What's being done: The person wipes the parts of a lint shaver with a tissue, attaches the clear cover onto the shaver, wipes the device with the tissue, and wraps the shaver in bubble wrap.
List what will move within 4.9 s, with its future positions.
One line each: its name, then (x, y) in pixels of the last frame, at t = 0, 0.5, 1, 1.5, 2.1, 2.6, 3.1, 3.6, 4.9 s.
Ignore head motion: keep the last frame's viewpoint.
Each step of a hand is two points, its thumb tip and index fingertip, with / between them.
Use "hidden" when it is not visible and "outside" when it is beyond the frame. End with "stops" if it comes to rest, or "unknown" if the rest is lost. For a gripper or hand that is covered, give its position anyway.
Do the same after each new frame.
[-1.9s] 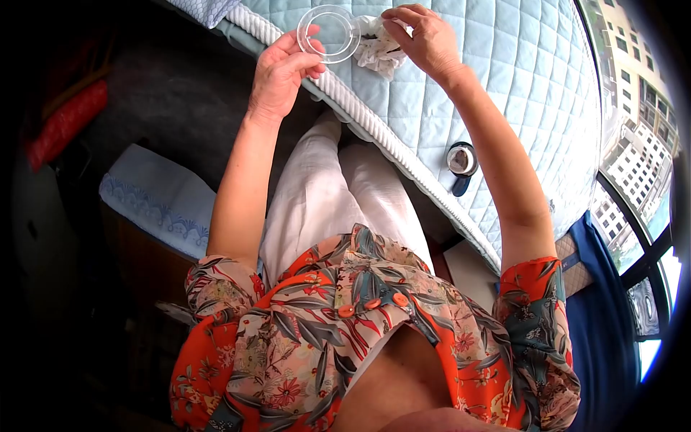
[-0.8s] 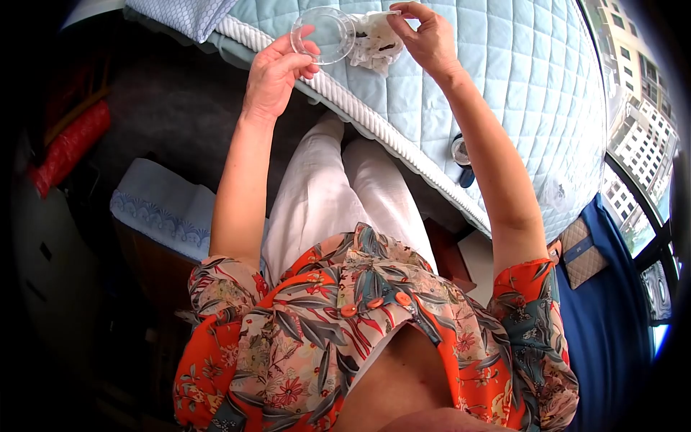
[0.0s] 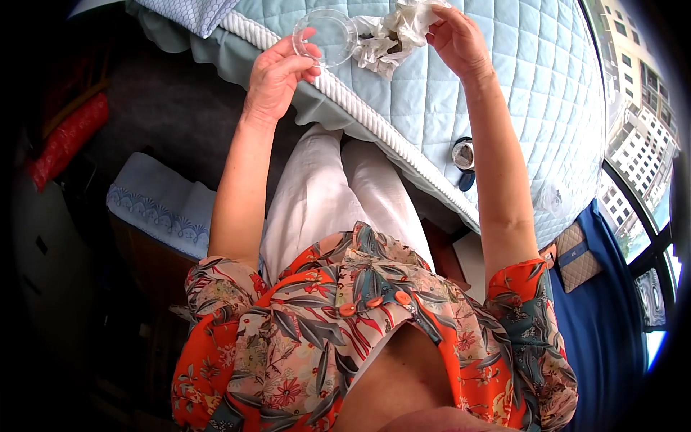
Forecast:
clear plastic shaver cover: (325, 38) (343, 36) (313, 19) (318, 13) stops
small crumpled white tissue: (415, 21) (432, 28) (415, 27) (402, 33) (389, 32) (384, 35) (381, 38) (394, 43) (400, 58)
left hand: (306, 58)/(315, 34) (324, 56)/(333, 32) (310, 34)/(304, 20) (393, 44)/(396, 26) (383, 29)/(381, 32) (372, 29)/(373, 18) (371, 31)/(378, 28) (399, 52)/(408, 42) (399, 62)/(411, 39)
right hand: (440, 9)/(425, 6) (440, 11)/(425, 10) (424, 6)/(412, 6) (409, 16)/(398, 18) (401, 25)/(399, 21) (393, 37)/(391, 29) (401, 50)/(415, 17) (409, 49)/(414, 42) (415, 62)/(417, 46)

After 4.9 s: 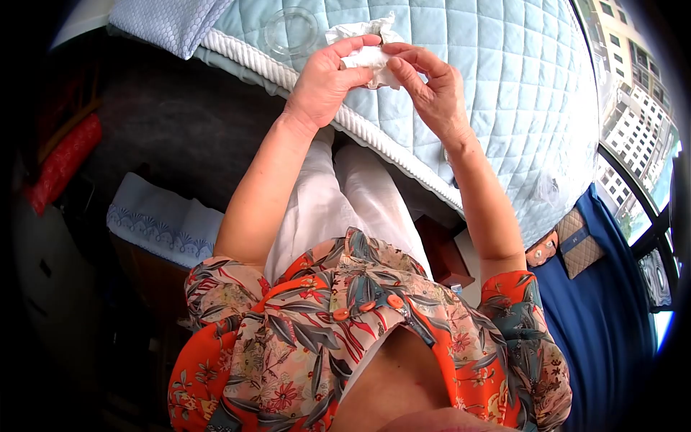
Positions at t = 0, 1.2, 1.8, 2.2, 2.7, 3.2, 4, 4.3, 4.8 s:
clear plastic shaver cover: (290, 31) (290, 31) (290, 31) (290, 31) (290, 31) (290, 31) (304, 25) (332, 44) (353, 63)
small crumpled white tissue: (371, 65) (421, 72) (423, 94) (433, 97) (429, 93) (427, 85) (394, 33) (398, 48) (405, 65)
left hand: (371, 69)/(382, 43) (395, 33)/(388, 30) (431, 23)/(429, 26) outside (419, 12)/(417, 11) (394, 18)/(388, 18) (323, 47)/outside (348, 72)/(306, 13) (365, 94)/(332, 35)
right hand: (387, 67)/(388, 50) (425, 71)/(422, 63) (431, 94)/(430, 85) (441, 96)/(439, 88) (438, 93)/(434, 84) (436, 81)/(431, 75) (381, 29)/(393, 32) (380, 54)/(390, 40) (391, 73)/(401, 59)

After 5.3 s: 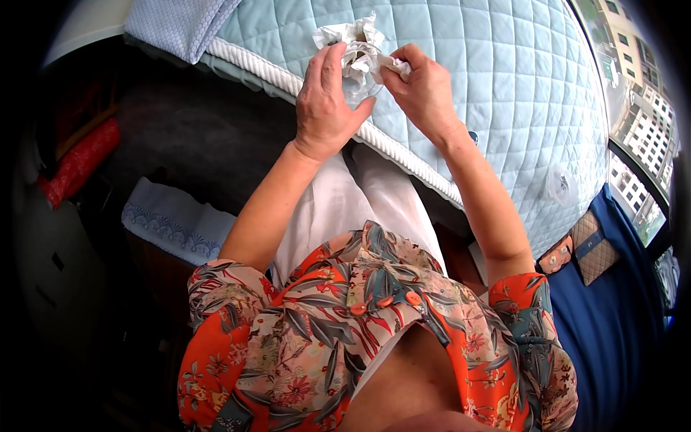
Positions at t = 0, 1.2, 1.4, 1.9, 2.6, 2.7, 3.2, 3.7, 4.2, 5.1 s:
clear plastic shaver cover: (361, 72) (373, 85) (376, 86) (380, 87) (386, 80) (385, 79) (388, 79) (386, 76) (384, 77) (387, 95)
small crumpled white tissue: (393, 65) (407, 69) (409, 70) (410, 71) (414, 66) (414, 67) (414, 66) (411, 68) (412, 71) (406, 69)
left hand: (367, 96)/(345, 43) (381, 105)/(369, 53) (384, 109)/(375, 54) (385, 109)/(384, 52) (392, 101)/(385, 47) (391, 100)/(385, 46) (392, 103)/(388, 48) (394, 101)/(390, 46) (392, 100)/(388, 48) (396, 117)/(386, 62)
right hand: (385, 69)/(394, 62) (396, 74)/(402, 64) (396, 75)/(401, 65) (399, 75)/(403, 67) (407, 69)/(412, 64) (408, 69)/(412, 64) (406, 69)/(413, 63) (405, 74)/(410, 68) (406, 77)/(407, 73) (402, 74)/(405, 71)

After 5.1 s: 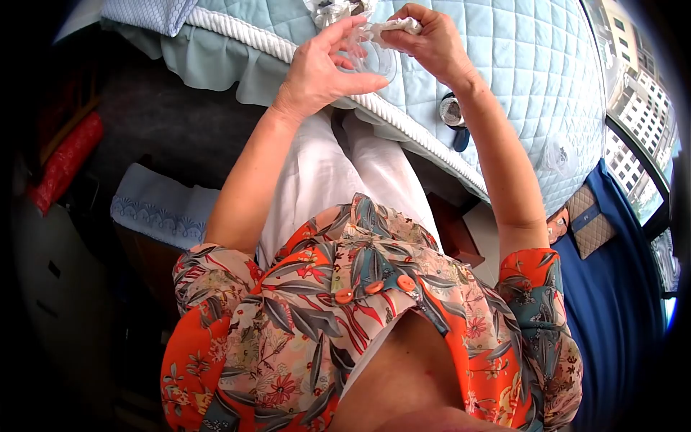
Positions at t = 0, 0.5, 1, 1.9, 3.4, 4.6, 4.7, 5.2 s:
clear plastic shaver cover: (367, 56) (377, 68) (380, 79) (350, 50) (339, 28) (357, 52) (359, 53) (367, 49)
small crumpled white tissue: (390, 28) (385, 30) (377, 35) outside outside (366, 14) stops
left hand: (380, 81)/(366, 20) (351, 49)/(392, 47) (333, 54)/(400, 63) (319, 27)/(360, 22) (302, 2)/(352, 5) (316, 8)/(385, 48) (317, 8)/(386, 53) (319, 13)/(386, 41)
right hand: (386, 34)/(388, 30) (377, 35)/(375, 27) (369, 47)/(370, 39) outside outside (358, 23)/(360, 11) (357, 24)/(358, 11) (355, 39)/(342, 11)

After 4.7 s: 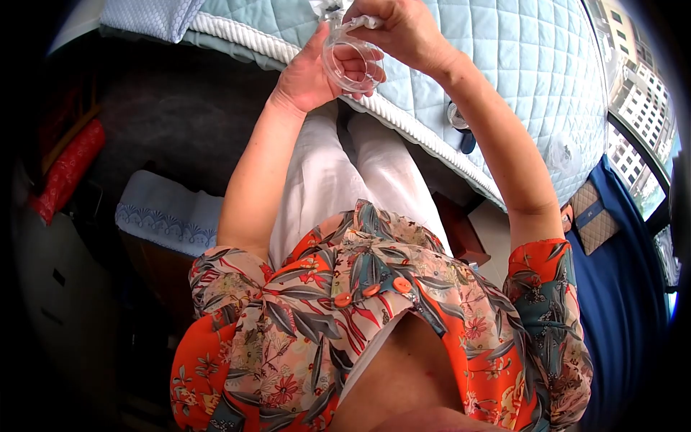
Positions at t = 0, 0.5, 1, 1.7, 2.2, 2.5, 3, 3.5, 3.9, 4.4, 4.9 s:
clear plastic shaver cover: (354, 60) (363, 56) (361, 55) (358, 54) (352, 54) (351, 45) (354, 43) (358, 12) outside outside outside
small crumpled white tissue: (360, 23) (359, 25) hidden hidden hidden hidden (400, 54) (403, 23) (406, 5) outside outside
left hand: (312, 18)/(381, 60) (314, 22)/(381, 47) (316, 23)/(363, 30) (317, 21)/(366, 40) (317, 22)/(367, 35) (319, 28)/(359, 20) (327, 42)/(357, 15) (365, 16)/outside (386, 22)/outside outside outside
right hand: (352, 32)/(352, 19) (350, 48)/(336, 20) (365, 81)/(357, 75) (385, 84)/(376, 84) (393, 69)/(381, 64) (376, 73)/(369, 63) (395, 51)/(387, 44) (399, 21)/(393, 15) (398, 10)/(395, 6) outside outside

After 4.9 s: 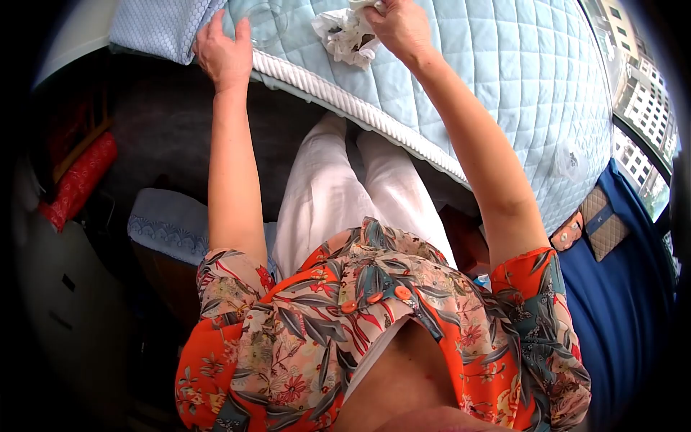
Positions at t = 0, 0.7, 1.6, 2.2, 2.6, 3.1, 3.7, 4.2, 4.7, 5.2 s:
small crumpled white tissue: (366, 5) (346, 24) hidden hidden hidden hidden hidden hidden hidden hidden
white tissue holding lint: (345, 38) (347, 51) (364, 16) (370, 18) (379, 30) (378, 30) (354, 71) (341, 123) hidden hidden
left hand: (241, 20)/(220, 10) (332, 38)/(322, 39) (357, 43)/(363, 34) (360, 50)/(367, 29) (364, 32)/(363, 26) (375, 21)/(370, 22) (343, 77)/(351, 68) (331, 126)/(337, 114) (357, 132)/(367, 124) (363, 134)/(376, 127)
right hand: (371, 9)/(373, 4) (354, 43)/(355, 34) (370, 50)/(368, 28) (367, 26)/(374, 27) (371, 41)/(376, 31) (367, 24)/(379, 27) (392, 70)/(388, 66) (396, 124)/(392, 121) (401, 149)/(397, 147) (448, 146)/(451, 138)

